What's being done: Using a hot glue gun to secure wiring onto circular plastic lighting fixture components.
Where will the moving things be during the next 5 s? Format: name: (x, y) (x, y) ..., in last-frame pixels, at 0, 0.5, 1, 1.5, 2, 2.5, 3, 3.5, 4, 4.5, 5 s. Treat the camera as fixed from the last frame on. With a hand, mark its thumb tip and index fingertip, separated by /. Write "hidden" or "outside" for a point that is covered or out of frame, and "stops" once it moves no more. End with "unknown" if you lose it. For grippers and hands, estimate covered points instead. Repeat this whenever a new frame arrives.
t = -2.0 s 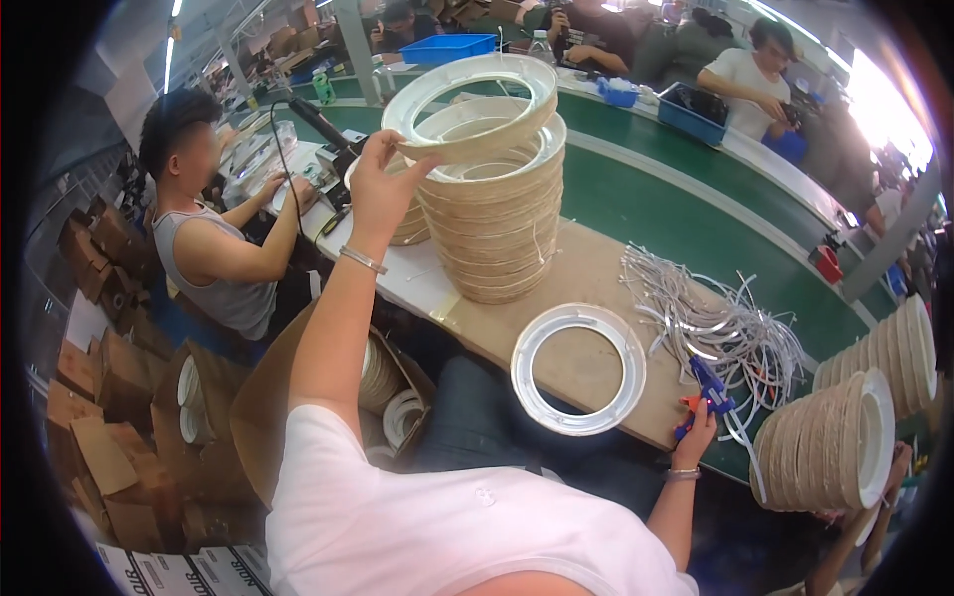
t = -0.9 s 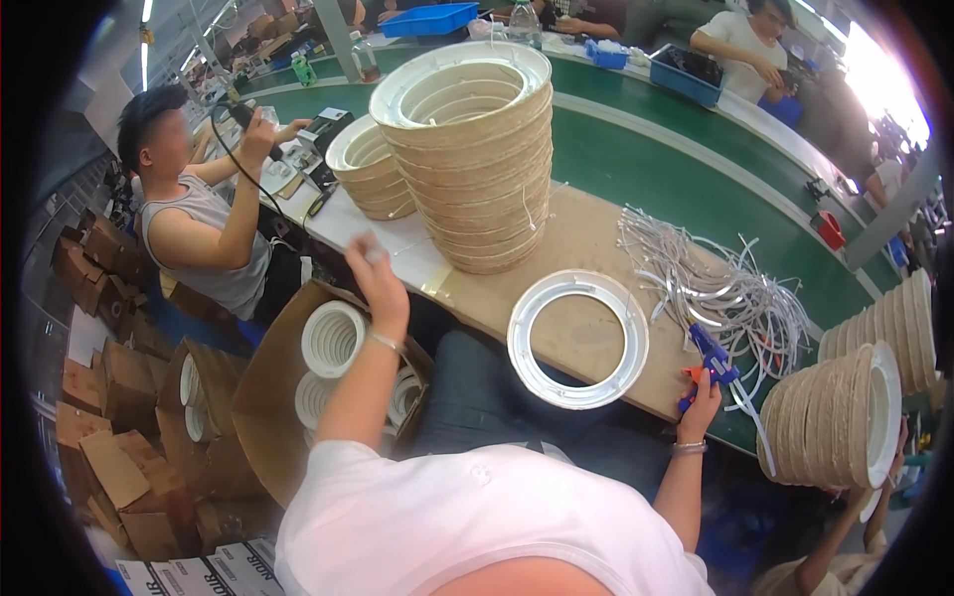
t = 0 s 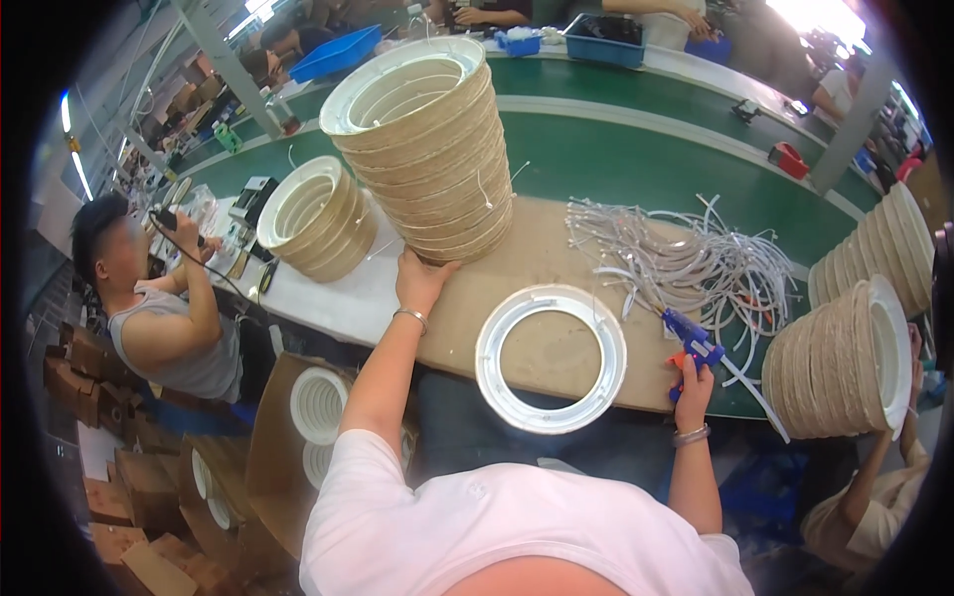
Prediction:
blue hot glue gun: (693, 341) (694, 348) (703, 359) (704, 346) (691, 338) (610, 306) (609, 306) (611, 306) (610, 307) (602, 317) (555, 321)
white ring fixture with twine rim: (404, 88) (447, 53) (452, 38) hidden hidden hidden hidden hidden hidden hidden hidden
tall stack of twine-wrapped rings: (429, 159) (465, 123) (472, 101) (474, 138) (474, 138) (474, 138) hidden hidden hidden hidden hidden
left hand: (453, 264)/(421, 249) (481, 220)/(440, 202) (490, 186)/(455, 181) (472, 225)/(461, 218) (487, 329)/(489, 300) (514, 320)/(524, 298) (524, 328)/(529, 303) unknown
right hand: (689, 355)/(678, 360) (689, 361)/(679, 365) (699, 371)/(684, 371) (702, 357)/(686, 358) (689, 355)/(671, 357) (606, 320)/(603, 329) (603, 322)/(604, 331) (605, 324)/(605, 333) (605, 329)/(610, 341) (603, 334)/(595, 338) (554, 338)/(557, 349)

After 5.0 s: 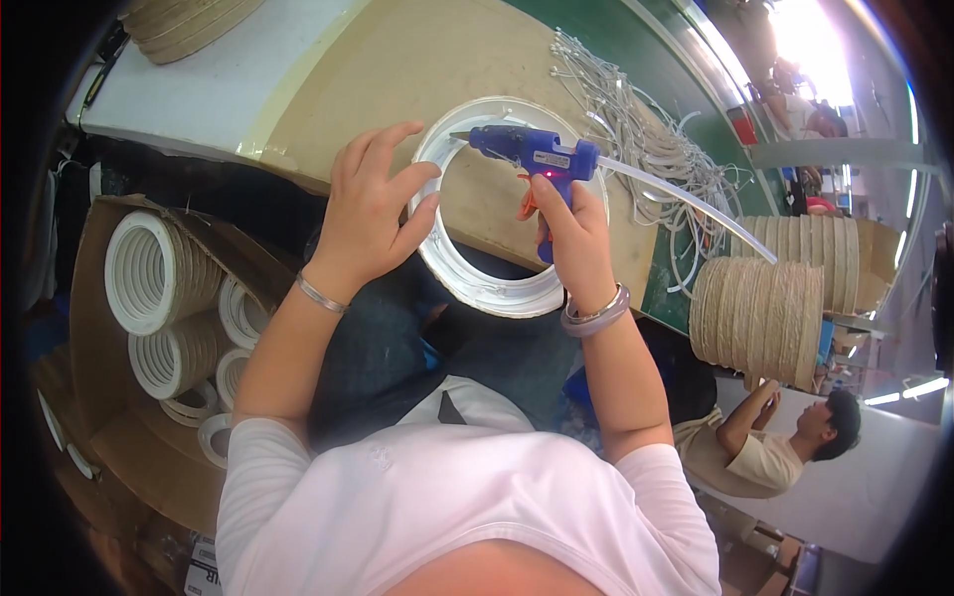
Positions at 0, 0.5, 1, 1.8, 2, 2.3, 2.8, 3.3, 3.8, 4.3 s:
blue hot glue gun: (541, 156) (539, 160) (548, 167) (539, 245) (537, 245) (540, 245) (545, 245) (623, 290) (594, 322) (597, 317)
left hand: (420, 198)/(431, 171) (416, 198)/(432, 170) (425, 196)/(430, 170) (401, 236)/(414, 208) (400, 234)/(415, 207) unknown
right hand: (539, 179)/(527, 195) (539, 186)/(533, 210) (545, 193)/(545, 218) (546, 273)/(530, 275) (543, 271)/(532, 288) (546, 272)/(542, 300) (548, 273)/(540, 287) (626, 322)/(603, 305) (594, 352)/(583, 338) (600, 346)/(590, 338)

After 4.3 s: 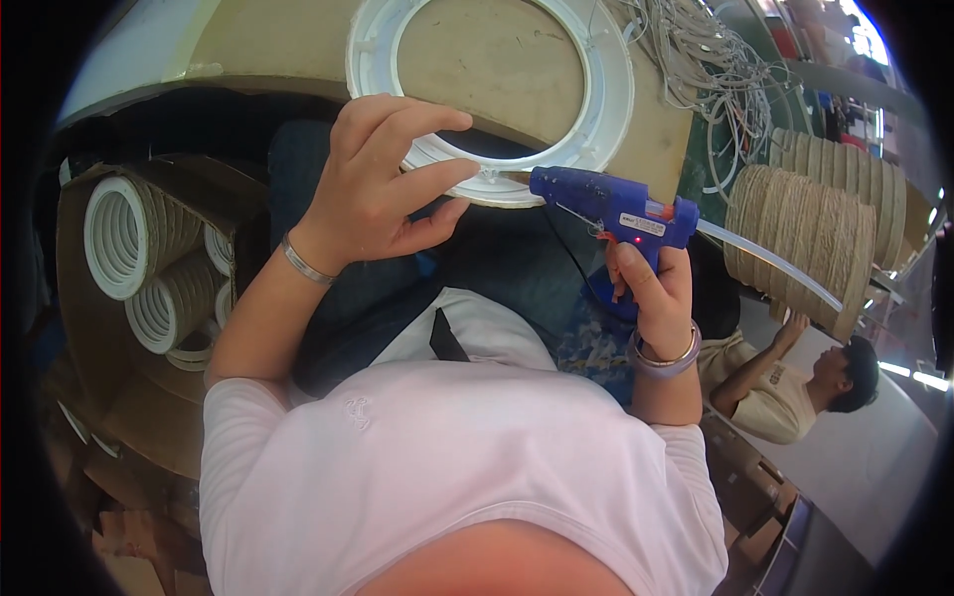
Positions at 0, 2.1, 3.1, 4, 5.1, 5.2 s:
blue hot glue gun: (620, 213) (681, 190) (678, 107) (679, 107) (712, 172) (708, 169)
white ring fixture with twine rim: (490, 80) hidden (493, 70) (493, 71) outside outside
right hand: (623, 250)/(611, 240) (675, 222)/(665, 238) (671, 132)/(655, 130) (668, 130)/(656, 134) (700, 189)/(676, 170) (697, 187)/(674, 170)

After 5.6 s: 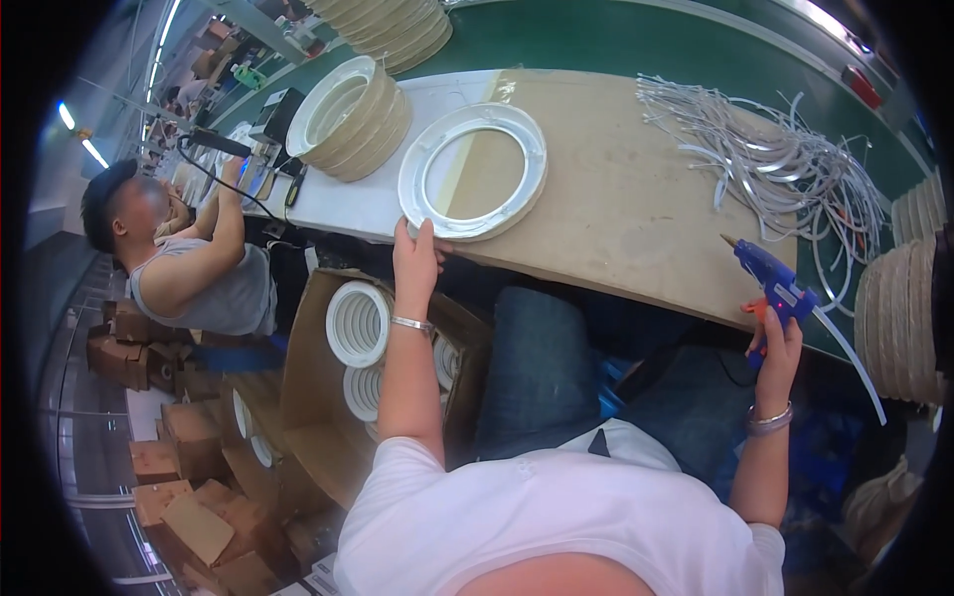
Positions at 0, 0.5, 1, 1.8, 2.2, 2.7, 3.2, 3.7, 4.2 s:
blue hot glue gun: (777, 282) (756, 264) (754, 263) (754, 246) (760, 248) (762, 256) (756, 235) (779, 278) (779, 278)
stack of twine-wrapped rings with white lead: (902, 320) (902, 320) (902, 320) (902, 320) (902, 320) (902, 320) (902, 320) (902, 320) (932, 311)
left hand: (424, 221)/(412, 212) (471, 150)/(477, 125) (476, 143)/(484, 124) (691, 581)/(659, 518) outside/(643, 588) (681, 519)/(662, 495) (643, 411)/(624, 416) (803, 336)/(806, 323) (930, 235)/(913, 243)
right hand: (771, 305)/(762, 303) (755, 287)/(749, 283) (754, 289)/(746, 285) (769, 262)/(756, 263) (773, 258)/(757, 266) (757, 266)/(750, 276) (739, 248)/(759, 261) (854, 347)/(858, 340) unknown

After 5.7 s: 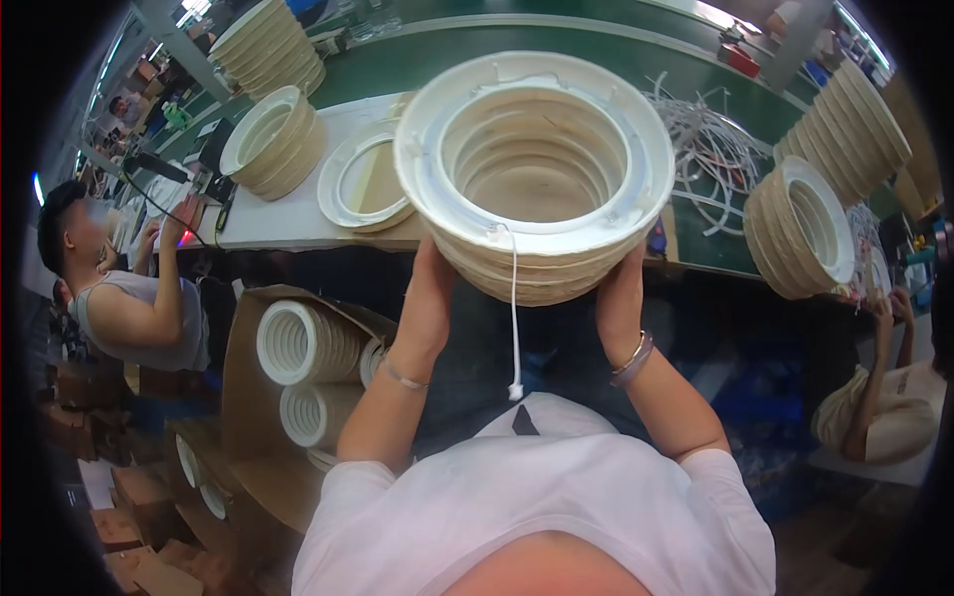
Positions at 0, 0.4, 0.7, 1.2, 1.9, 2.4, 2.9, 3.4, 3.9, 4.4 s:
blue hot glue gun: (657, 235) (657, 235) (657, 235) (657, 235) (651, 210) (662, 210) (680, 223) (694, 147) (674, 137) (676, 133)
stack of twine-wrapped rings with white lead: (534, 179) (535, 180) (523, 174) (517, 166) stops
left hand: (426, 235)/(453, 213) (436, 224)/(461, 210) (407, 220)/(402, 204) (400, 219)/(387, 200) (420, 268)/(410, 254) (427, 271)/(413, 254) (426, 268)/(414, 254) (418, 229)/(420, 188) (464, 230)/(446, 190) (476, 230)/(450, 192)
right hand: (629, 251)/(635, 221) (619, 247)/(612, 218) (613, 241)/(605, 220) (661, 268)/(682, 252) (654, 243)/(663, 253) (643, 245)/(659, 232) (670, 247)/(667, 243) (706, 179)/(684, 176) (692, 159)/(685, 184) (694, 157)/(697, 183)

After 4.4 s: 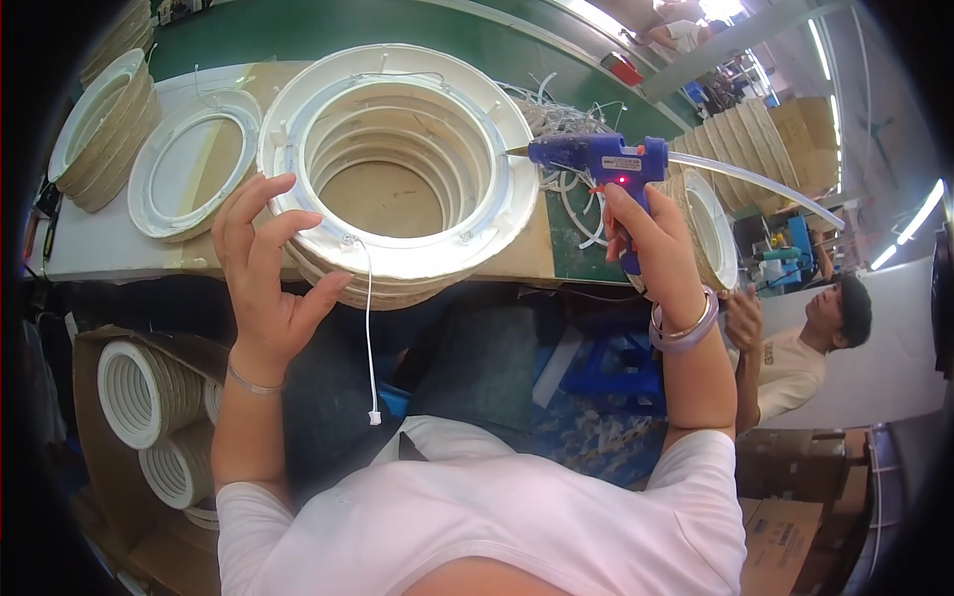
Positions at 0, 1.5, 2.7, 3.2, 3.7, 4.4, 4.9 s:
blue hot glue gun: (608, 162) (546, 87) (458, 52) (461, 50) (460, 57) (403, 90) (413, 92)
left hand: (346, 268)/(311, 214) (361, 271)/(308, 235) (363, 274)/(314, 238) unknown
right hand: (614, 188)/(607, 212) (550, 106)/(542, 131) (462, 68)/(461, 106) (464, 72)/(468, 106) (466, 78)/(480, 116) (422, 110)/(427, 147) (436, 110)/(460, 157)

